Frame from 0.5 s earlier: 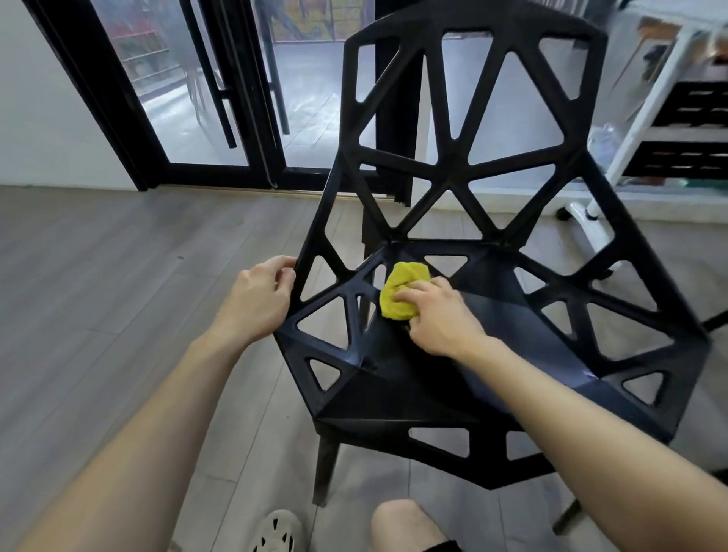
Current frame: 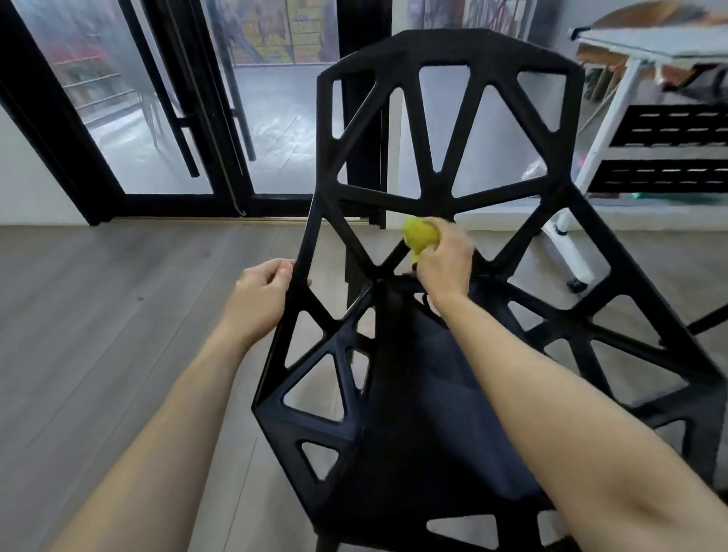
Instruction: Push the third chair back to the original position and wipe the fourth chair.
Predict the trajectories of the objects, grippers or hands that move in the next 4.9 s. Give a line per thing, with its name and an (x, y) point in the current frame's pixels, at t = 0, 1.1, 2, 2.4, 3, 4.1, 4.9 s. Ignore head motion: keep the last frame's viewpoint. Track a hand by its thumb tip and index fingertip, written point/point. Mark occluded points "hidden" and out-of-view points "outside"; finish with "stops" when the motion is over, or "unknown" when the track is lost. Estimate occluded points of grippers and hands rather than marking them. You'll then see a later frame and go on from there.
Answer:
black geometric lattice chair: (449, 324) (470, 315) (442, 308) (431, 282) (452, 302) (476, 316) (465, 345)
yellow cleaning cloth: (420, 234) (381, 292) (370, 383) (451, 327) (378, 413) (610, 529) outside
left hand: (283, 262)/(306, 265) (300, 249)/(309, 262) (261, 365)/(288, 372) (257, 366)/(286, 376) (267, 365)/(297, 363) (341, 470)/(360, 442) outside/(357, 508)
right hand: (436, 250)/(424, 222) (389, 319)/(369, 295) (373, 398)/(367, 376) (447, 359)/(438, 316) (375, 456)/(377, 417) outside/(618, 529) outside

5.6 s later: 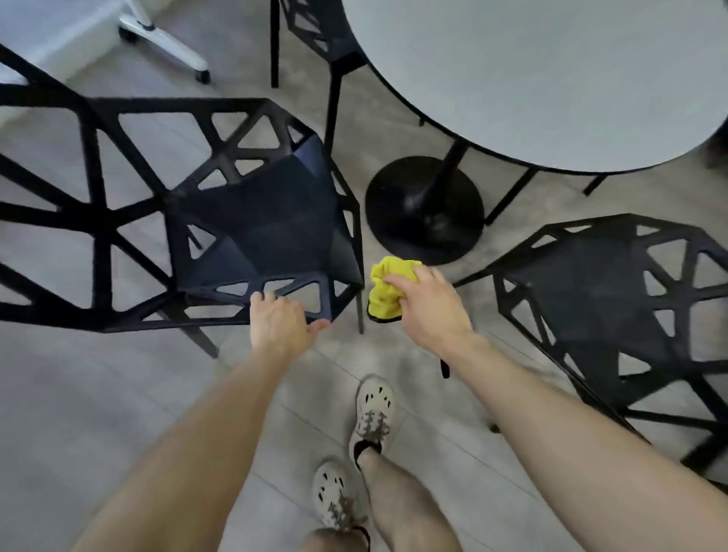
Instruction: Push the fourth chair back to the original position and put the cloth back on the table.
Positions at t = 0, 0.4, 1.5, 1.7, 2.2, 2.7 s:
black geometric lattice chair: (210, 228) (253, 231) stops
yellow cleaning cloth: (390, 287) (498, 372) outside outside outside outside
left hand: (328, 321)/(287, 333) (329, 372)/(308, 347) outside outside outside outside
right hand: (406, 302)/(386, 275) (521, 391)/(496, 350) outside outside outside outside

